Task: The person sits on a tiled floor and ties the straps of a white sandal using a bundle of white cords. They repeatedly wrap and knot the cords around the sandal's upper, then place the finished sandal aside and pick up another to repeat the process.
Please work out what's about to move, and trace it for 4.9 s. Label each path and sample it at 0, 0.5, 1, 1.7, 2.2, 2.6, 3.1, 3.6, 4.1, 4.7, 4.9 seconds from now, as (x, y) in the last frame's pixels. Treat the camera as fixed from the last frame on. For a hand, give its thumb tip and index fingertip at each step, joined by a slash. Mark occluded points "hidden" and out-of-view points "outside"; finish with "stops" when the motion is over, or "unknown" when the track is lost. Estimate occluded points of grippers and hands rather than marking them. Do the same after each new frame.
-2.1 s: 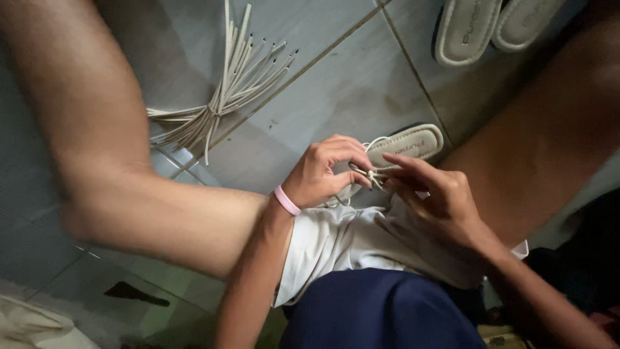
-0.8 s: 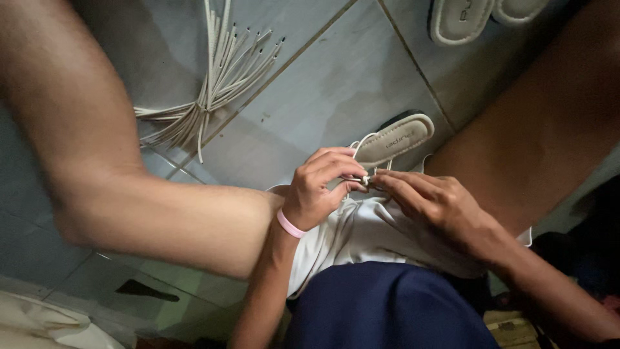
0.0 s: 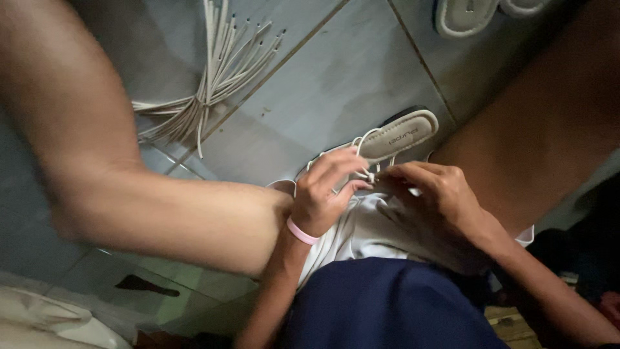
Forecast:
white strappy sandal with laces: (366, 153) (364, 166) (370, 177) (379, 188) (376, 213) (370, 218) (374, 213) (380, 227) (382, 231) (377, 226) (375, 219)
left hand: (362, 182)/(359, 159) (358, 204)/(358, 199) (374, 251)/(364, 257) (377, 267)/(364, 277) (376, 290)/(364, 297) (377, 293)/(366, 304) (373, 294)/(369, 288) (367, 290)/(361, 277) (365, 294)/(360, 280) (352, 294)/(353, 281) (350, 285)/(354, 270)
right hand: (390, 190)/(380, 171) (386, 211)/(381, 196) (397, 232)/(396, 227) (403, 252)/(395, 240) (415, 282)/(409, 268) (409, 288)/(409, 283) (409, 277)/(408, 272) (398, 288)/(399, 276) (398, 290)/(400, 282) (401, 281)/(398, 274) (402, 278)/(398, 272)

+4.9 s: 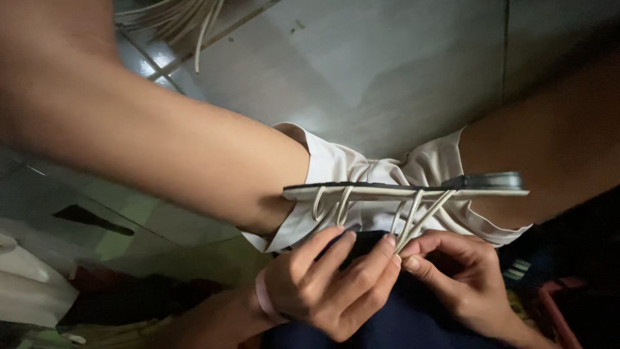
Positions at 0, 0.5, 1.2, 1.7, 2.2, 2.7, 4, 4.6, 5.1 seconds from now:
white strappy sandal with laces: (405, 194) (405, 183) (397, 183) (384, 223) (378, 240) (388, 237) (393, 186) (403, 189) (400, 161)
left hand: (381, 272)/(391, 254) (389, 277)/(386, 263) (411, 292)/(408, 293) (377, 302)/(394, 326) (409, 315)/(407, 333) (413, 310)/(402, 321) (408, 259)/(429, 253) (389, 258)/(417, 252) (370, 255)/(409, 255)
right hand: (410, 262)/(405, 255) (408, 261)/(419, 255) (422, 269)/(418, 260) (449, 325)/(415, 307) outside/(442, 344) outside/(445, 304) (452, 264)/(478, 241) (490, 233)/(495, 215) (482, 250)/(476, 225)

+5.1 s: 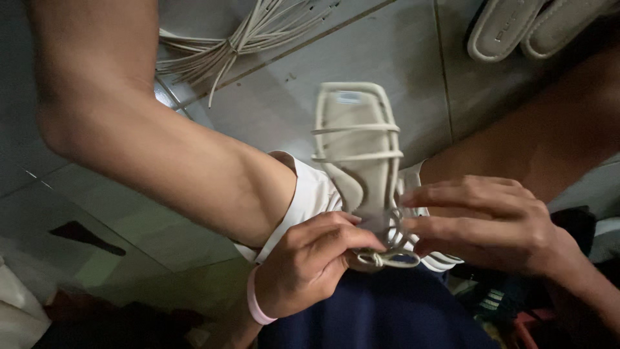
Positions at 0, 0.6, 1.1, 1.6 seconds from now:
left hand: (348, 249)/(372, 241) (339, 247)/(363, 243) (347, 247)/(366, 243) (341, 244)/(358, 235)
right hand: (429, 245)/(419, 223) (429, 231)/(428, 204) (430, 233)/(413, 209) (439, 217)/(430, 195)

